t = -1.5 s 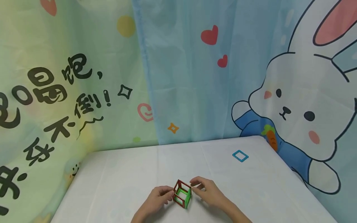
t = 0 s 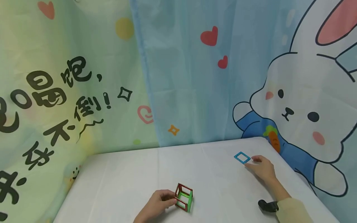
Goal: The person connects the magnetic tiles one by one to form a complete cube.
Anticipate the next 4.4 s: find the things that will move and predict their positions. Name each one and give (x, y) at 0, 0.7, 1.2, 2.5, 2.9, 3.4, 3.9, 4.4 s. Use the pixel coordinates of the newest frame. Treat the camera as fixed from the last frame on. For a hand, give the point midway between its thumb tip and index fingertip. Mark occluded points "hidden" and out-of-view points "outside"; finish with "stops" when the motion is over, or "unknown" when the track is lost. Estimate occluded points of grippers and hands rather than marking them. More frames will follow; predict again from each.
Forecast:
blue square magnetic tile: (242, 158) (243, 158) (243, 158) (206, 171) (198, 175) (190, 184) (185, 192) (182, 193)
right hand: (256, 158) (252, 157) (253, 158) (219, 168) (211, 172) (203, 180) (199, 185) (197, 186)

